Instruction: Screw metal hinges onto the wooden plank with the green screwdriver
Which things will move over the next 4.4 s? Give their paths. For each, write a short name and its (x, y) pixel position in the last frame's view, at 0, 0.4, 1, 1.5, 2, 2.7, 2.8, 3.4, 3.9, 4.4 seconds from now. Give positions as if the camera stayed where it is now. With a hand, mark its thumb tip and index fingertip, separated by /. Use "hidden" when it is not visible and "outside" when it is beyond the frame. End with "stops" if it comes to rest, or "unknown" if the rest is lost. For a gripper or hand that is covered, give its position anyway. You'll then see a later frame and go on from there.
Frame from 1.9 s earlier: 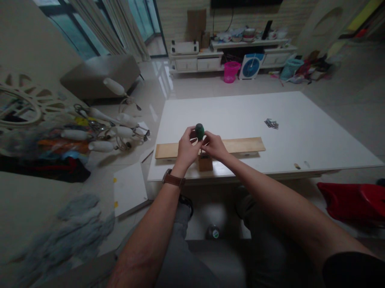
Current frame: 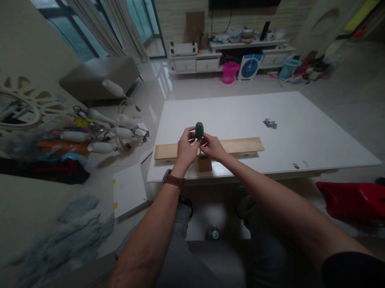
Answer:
green-handled screwdriver: (199, 134) (199, 134) (197, 134) (197, 133) (198, 133) (199, 132) (198, 133) (199, 132) (192, 128) (186, 128)
left hand: (200, 140)/(198, 129) (201, 141)/(197, 129) (201, 140)/(197, 130) (200, 140)/(196, 128) (201, 140)/(197, 128) (201, 139)/(196, 127) (202, 140)/(197, 127) (201, 139)/(197, 128) (196, 134)/(191, 127) (191, 132)/(185, 126)
right hand: (199, 146)/(194, 140) (199, 146)/(195, 140) (199, 145)/(196, 137) (198, 146)/(197, 138) (198, 146)/(197, 138) (199, 145)/(196, 137) (200, 146)/(196, 137) (201, 146)/(196, 138) (203, 152)/(199, 147) (202, 154)/(199, 153)

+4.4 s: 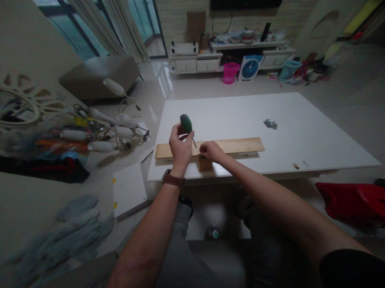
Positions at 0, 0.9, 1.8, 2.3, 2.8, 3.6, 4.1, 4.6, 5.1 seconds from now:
left hand: (193, 132)/(186, 125) (189, 136)/(182, 129) stops

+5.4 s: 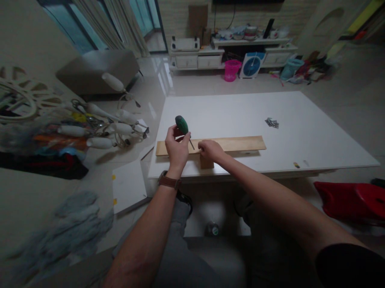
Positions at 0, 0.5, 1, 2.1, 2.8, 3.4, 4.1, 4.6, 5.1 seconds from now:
green-handled screwdriver: (183, 128) (184, 128) (188, 127) (201, 128) (206, 130) (212, 136) (218, 132) stops
left hand: (190, 132)/(182, 127) (190, 132)/(182, 126) (193, 131)/(186, 124) (205, 134)/(199, 127) (211, 136)/(205, 129) (216, 142)/(212, 136) (205, 168)/(208, 162) (205, 167)/(208, 162) (202, 163)/(207, 164)
right hand: (204, 150)/(199, 150) (208, 148)/(203, 147) (225, 154)/(220, 155) (235, 165)/(230, 165) (222, 148)/(221, 147) (213, 146)/(212, 140) (220, 141)/(219, 135) stops

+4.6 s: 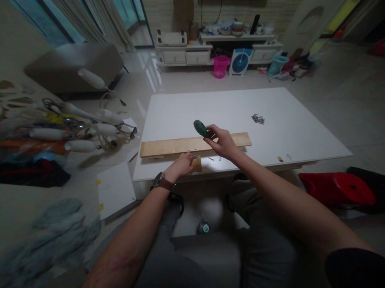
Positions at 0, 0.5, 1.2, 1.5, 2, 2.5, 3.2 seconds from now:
green-handled screwdriver: (203, 131) (202, 131) (203, 131) (206, 133) (210, 131) (209, 136) (209, 134)
small wooden block with metal hinge: (196, 164) (197, 166) (198, 167) (194, 169) (194, 160) (192, 144) (194, 144)
left hand: (192, 166)/(195, 161) (189, 162)/(194, 163) (191, 162)/(197, 159) (191, 162)/(197, 160) (188, 156)/(189, 147) (185, 151)/(181, 140) (189, 147)/(187, 147)

